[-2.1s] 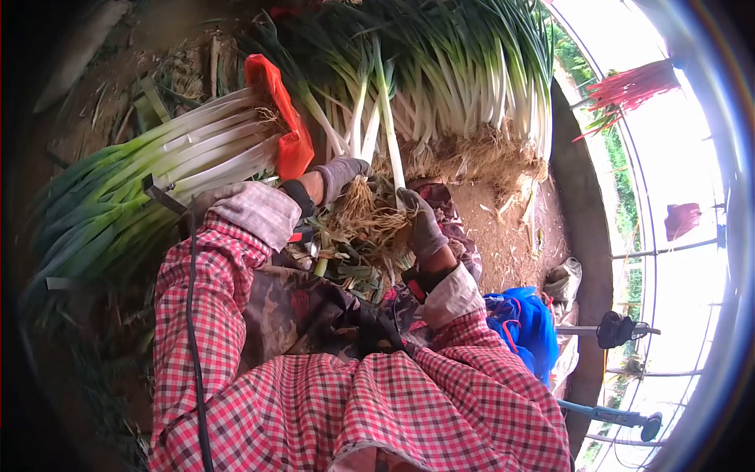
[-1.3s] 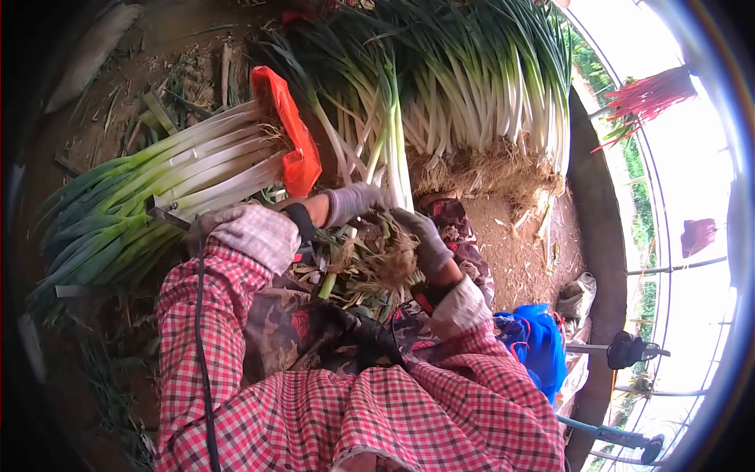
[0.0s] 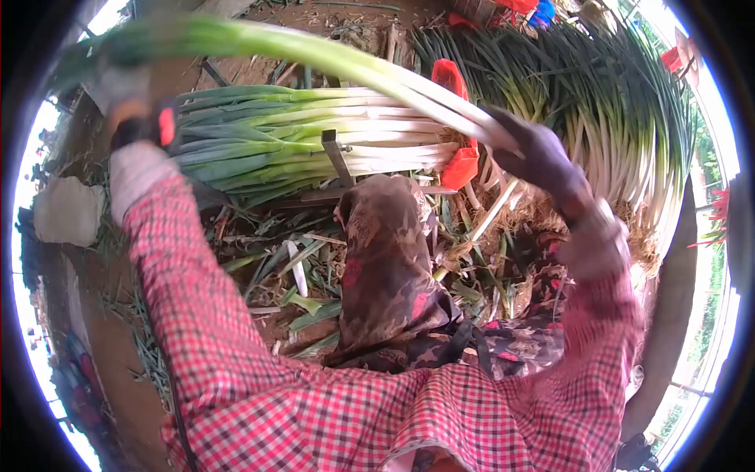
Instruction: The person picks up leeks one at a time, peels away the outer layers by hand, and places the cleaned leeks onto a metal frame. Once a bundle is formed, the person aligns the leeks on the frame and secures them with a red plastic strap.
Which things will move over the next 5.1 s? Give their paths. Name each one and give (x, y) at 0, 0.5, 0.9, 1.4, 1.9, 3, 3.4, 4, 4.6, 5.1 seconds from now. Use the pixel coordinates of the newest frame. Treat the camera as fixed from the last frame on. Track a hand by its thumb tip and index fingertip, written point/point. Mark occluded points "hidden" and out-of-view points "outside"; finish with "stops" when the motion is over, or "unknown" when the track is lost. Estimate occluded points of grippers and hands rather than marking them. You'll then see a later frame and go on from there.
small bunch of leeks: (324, 57) (318, 110) (330, 105) (345, 114) hidden hidden hidden hidden hidden hidden
thick leek: hidden hidden hidden (538, 148) (538, 148) (599, 177) (593, 239) (416, 3) (302, 114) (292, 118)
left hand: (115, 43)/(127, 30) (290, 117)/(275, 80) (292, 131)/(292, 110) (286, 150)/(288, 134) (274, 135)/(277, 129) (535, 199)/(562, 170) (586, 234)/(608, 211) outside (258, 133)/(268, 120) (277, 129)/(277, 125)
right hand: (501, 156)/(488, 113) (436, 135)/(433, 117) (412, 138)/(412, 118) (417, 151)/(418, 131) (408, 156)/(408, 128) (578, 260)/(566, 258) (627, 377)/(596, 366) (583, 215)/(564, 171) (410, 122)/(410, 110) (380, 137)/(380, 121)

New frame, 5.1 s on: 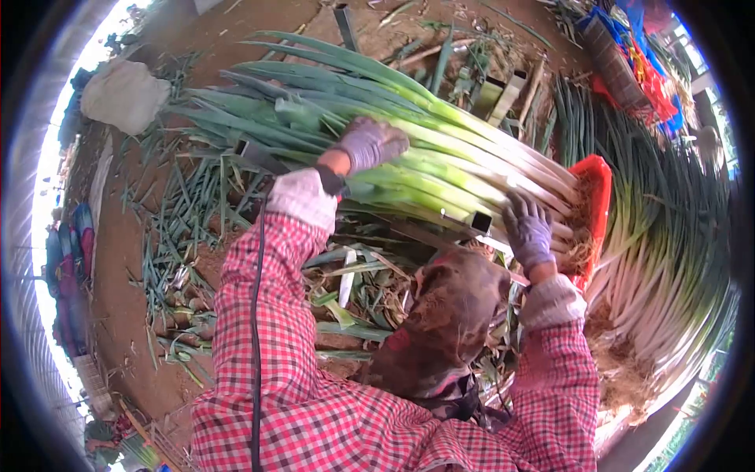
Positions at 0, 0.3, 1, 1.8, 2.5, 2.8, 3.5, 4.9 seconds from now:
leek: hidden hidden (608, 233) (613, 332) (724, 304) (470, 69) (468, 118) hidden
leek: hidden hidden (658, 305) hidden hidden hidden hidden (591, 270)
left hand: (401, 146)/(401, 138) (379, 139)/(392, 131) (610, 359)/(614, 350) (578, 346)/(609, 333) unknown
right hand: (502, 212)/(509, 193) (505, 215)/(506, 199) (578, 300)/(584, 293) (580, 429)/(580, 419) outside/(623, 448) (607, 205)/(610, 177) (546, 163)/(544, 164) (539, 330)/(534, 325)

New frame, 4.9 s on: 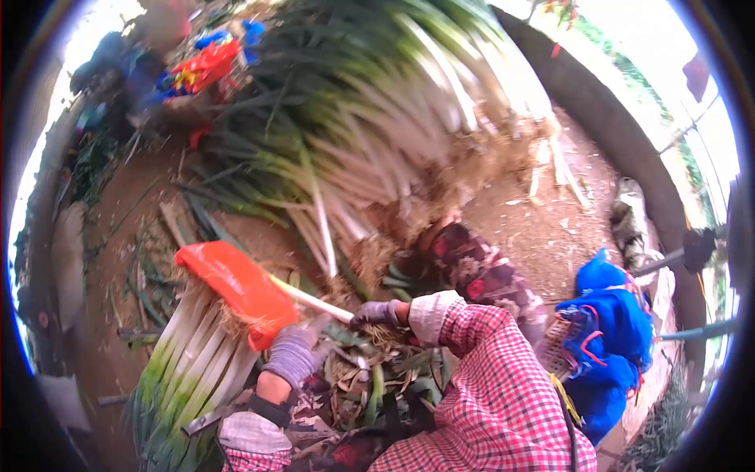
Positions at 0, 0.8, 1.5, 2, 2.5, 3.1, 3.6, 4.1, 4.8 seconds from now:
leek: (277, 283) (232, 342) (130, 425) (150, 362) hidden hidden hidden hidden hidden
leek: hidden hidden hidden hidden (256, 235) (308, 170) (305, 209) (363, 373) (113, 345)
left hand: (332, 346)/(328, 315) (153, 300)/(157, 285) (130, 426)/(126, 416) (163, 382)/(145, 364) (163, 386)/(142, 359) (320, 351)/(312, 323) (328, 342)/(316, 301) (370, 341)/(378, 306) (74, 380)/(66, 369)
right hand: (353, 332)/(352, 329) (515, 418)/(495, 394) (168, 351)/(140, 334) (197, 302)/(188, 280) (217, 354)/(199, 341) (317, 248)/(325, 254) (353, 292)/(355, 307) outside (232, 416)/(210, 382)

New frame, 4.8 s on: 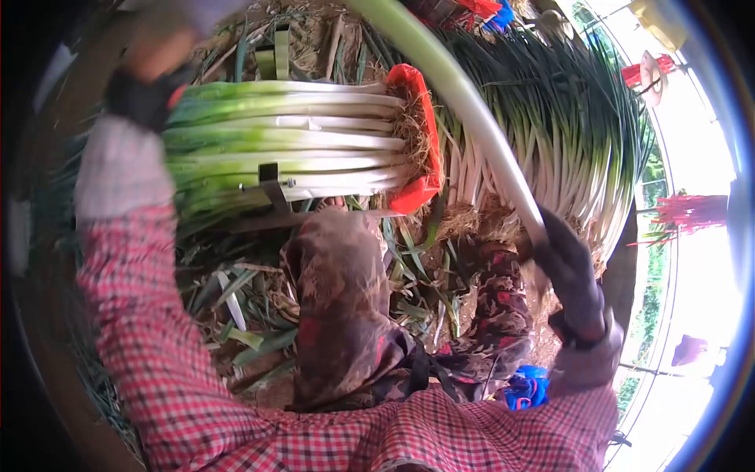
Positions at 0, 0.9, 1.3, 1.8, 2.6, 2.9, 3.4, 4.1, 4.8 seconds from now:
leek: (401, 29) (233, 100) (222, 108) hidden hidden hidden hidden hidden hidden
small bunch of leeks: hidden hidden hidden hidden hidden (490, 142) (482, 128) (525, 168) (588, 227)
thin leek: hidden hidden hidden hidden hidden hidden hidden (511, 186) (476, 184)
left hand: outside (208, 126)/(223, 112) (197, 127)/(216, 99) unknown
right hand: (524, 220)/(519, 183) (321, 117)/(322, 92) (318, 115)/(319, 90) (352, 112)/(350, 77) (475, 250)/(475, 241) (494, 178)/(508, 170) (467, 181)/(491, 167) (511, 245)/(507, 234) (568, 289)/(558, 278)

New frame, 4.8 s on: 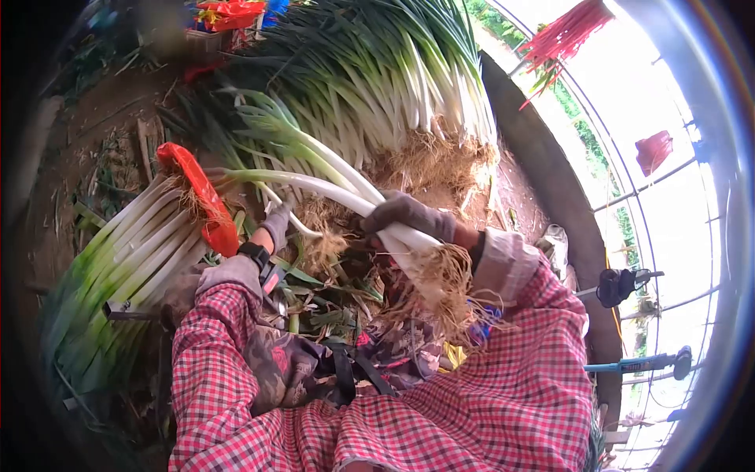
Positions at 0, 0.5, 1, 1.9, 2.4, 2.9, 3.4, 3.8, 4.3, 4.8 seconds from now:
small bunch of leeks: (307, 159) (273, 215) (115, 188) (89, 267) (90, 270) hidden hidden hidden hidden hidden
thin leek: (265, 189) hidden hidden hidden hidden (225, 187) (247, 187) (237, 187) (230, 153) (221, 150)
left hand: (287, 196)/(292, 203) (250, 178)/(280, 170) (67, 164)/(75, 123) (49, 344)/(46, 337) (78, 301)/(73, 292) (78, 295)/(73, 283) (220, 255)/(222, 243) (268, 228)/(269, 225) (258, 245)/(265, 237) (268, 245)/(273, 238)
right hand: (366, 227)/(355, 222) (367, 327)/(349, 292) (367, 376)/(341, 309) (154, 220)/(148, 206) (151, 225)/(145, 217) (147, 231)/(126, 214) (309, 242)/(307, 235) (281, 237)/(286, 231) (269, 195)/(270, 183) (255, 225)/(262, 217)

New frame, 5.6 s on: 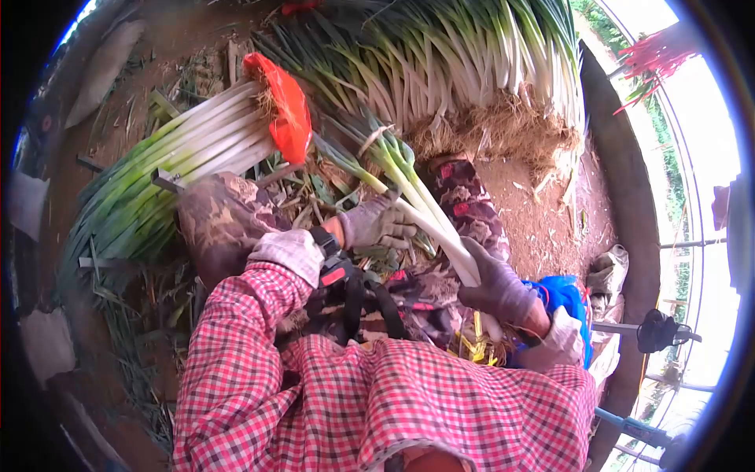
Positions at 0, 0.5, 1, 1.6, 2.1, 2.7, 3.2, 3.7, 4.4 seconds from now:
small bunch of leeks: (401, 186) (410, 206) (194, 32) (153, 143) (152, 143) (156, 138) (162, 130) (163, 133) (156, 138)
left hand: (398, 187)/(414, 208) (368, 162)/(401, 150) (107, 29)/(118, 7) (94, 196)/(97, 191) (149, 155)/(143, 135) (153, 146)/(145, 131) (155, 145)/(143, 131) (155, 144)/(148, 132) (157, 140)/(150, 132)
right hand: (464, 288)/(467, 234) (511, 348)/(513, 278) (425, 195)/(404, 99) (225, 98)/(227, 94) (227, 98)/(228, 92) (221, 102)/(226, 97) (222, 107)/(227, 90) (219, 101)/(221, 85) (207, 115)/(212, 92)

